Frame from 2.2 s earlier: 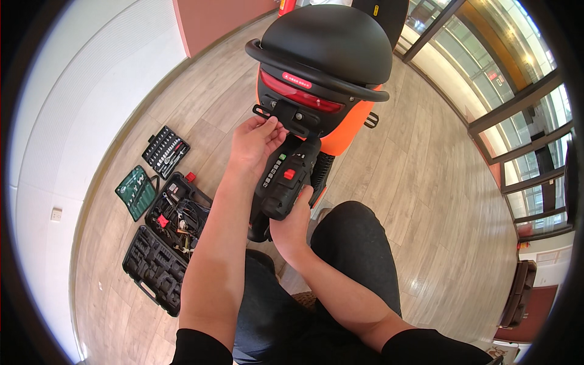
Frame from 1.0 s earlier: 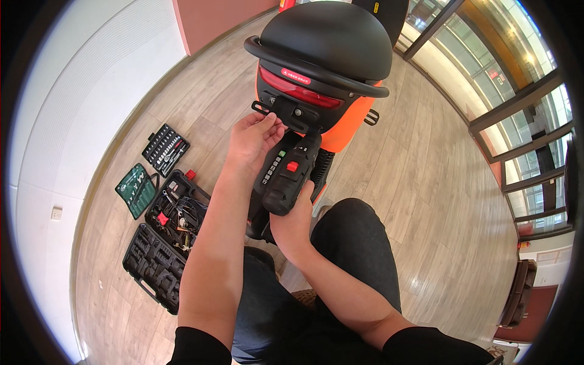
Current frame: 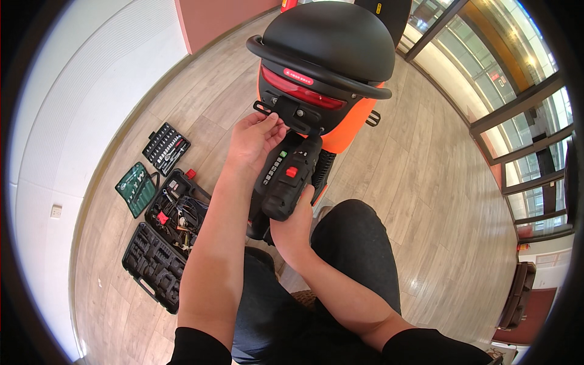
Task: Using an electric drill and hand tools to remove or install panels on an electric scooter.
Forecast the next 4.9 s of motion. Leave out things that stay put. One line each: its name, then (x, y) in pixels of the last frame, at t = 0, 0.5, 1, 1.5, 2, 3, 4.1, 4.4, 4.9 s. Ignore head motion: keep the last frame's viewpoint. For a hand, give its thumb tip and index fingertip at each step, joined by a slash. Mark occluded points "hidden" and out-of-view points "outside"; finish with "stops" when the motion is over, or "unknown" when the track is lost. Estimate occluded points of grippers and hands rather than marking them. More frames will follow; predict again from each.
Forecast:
black and red cordless drill: (292, 179) (310, 203) (304, 196) (301, 186) (302, 185) (360, 188) (348, 189) (307, 193) (307, 185)
left hand: (275, 113)/(274, 117) (276, 115)/(274, 118) (278, 111)/(279, 113) (280, 110)/(281, 110) (281, 109)/(280, 112) (322, 133)/(312, 131) (306, 152)/(302, 144) (272, 119)/(273, 119) (271, 112)/(273, 116)
right hand: (272, 202)/(295, 187) (291, 222)/(307, 206) (292, 219)/(312, 193) (290, 210)/(311, 184) (290, 209)/(311, 185) (341, 209)/(355, 196) (331, 215)/(344, 199) (301, 220)/(319, 192) (299, 212)/(318, 188)

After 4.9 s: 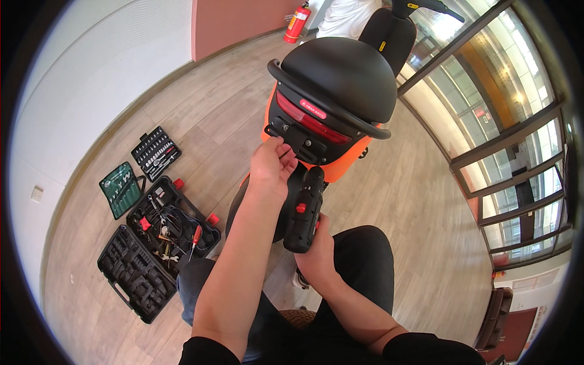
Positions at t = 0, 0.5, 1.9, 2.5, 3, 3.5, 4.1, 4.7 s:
black and red cordless drill: (305, 210) (307, 207) (296, 197) (291, 202) (294, 202) (297, 200) (299, 203) hidden
right hand: (295, 235)/(314, 213) (296, 231)/(314, 211) (267, 206)/(292, 203) (270, 216)/(292, 208) (275, 219)/(296, 206) (266, 211)/(292, 204) (266, 211)/(289, 200) unknown

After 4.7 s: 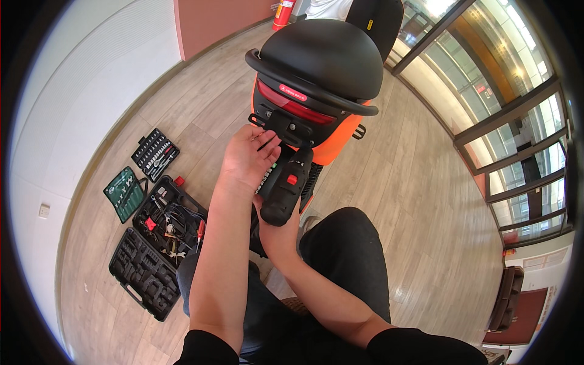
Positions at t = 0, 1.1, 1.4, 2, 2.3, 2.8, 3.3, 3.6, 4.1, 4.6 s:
black and red cordless drill: hidden (284, 183) (284, 184) (282, 184) (283, 186) (298, 203) (289, 190) (290, 191) (307, 202) (373, 218)
left hand: (257, 128)/(264, 130) (256, 127)/(265, 128) (257, 126)/(265, 127) (257, 126)/(264, 127) (257, 126)/(265, 128) (262, 130)/(266, 131) (258, 129)/(265, 130) (259, 129)/(264, 130) (266, 139)/(268, 135) (309, 146)/(294, 140)

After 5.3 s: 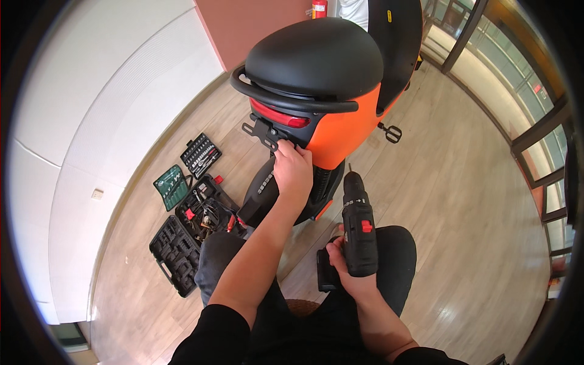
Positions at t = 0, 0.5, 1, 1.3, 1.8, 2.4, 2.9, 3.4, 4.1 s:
black and red cordless drill: (360, 226) (379, 182) (365, 177) (367, 171) (365, 170) (359, 172) (363, 172) stops
left hand: (299, 149)/(289, 146) (292, 169)/(296, 162) (258, 140)/(264, 140) (261, 138)/(266, 138) stops
right hand: (331, 247)/(341, 232) (352, 215)/(354, 189) (337, 203)/(341, 182) (340, 198)/(342, 178) (337, 197)/(339, 177) (334, 199)/(336, 177) (335, 197)/(337, 177) (336, 196)/(338, 176) (335, 192)/(333, 177)

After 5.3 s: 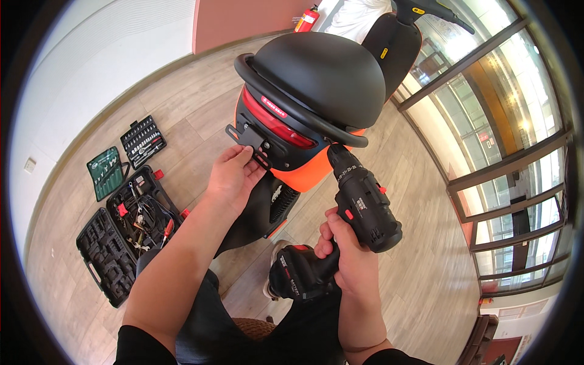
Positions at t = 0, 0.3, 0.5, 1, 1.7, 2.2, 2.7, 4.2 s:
black and red cordless drill: (364, 203) (362, 205) (363, 206) (363, 207) (392, 235) (385, 221) (358, 209) (367, 203)
left hand: (250, 146)/(253, 145) (250, 146)/(253, 146) (249, 146)/(252, 146) (248, 147)/(252, 147) (319, 155)/(320, 138) (316, 144)/(312, 138) (311, 152)/(312, 139) (312, 151)/(315, 137)
right hand: (331, 216)/(330, 211) (329, 219)/(330, 220) (329, 221)/(330, 221) (329, 223)/(330, 218) (363, 253)/(366, 233) (365, 242)/(368, 229) (338, 231)/(340, 217) (346, 222)/(336, 209)

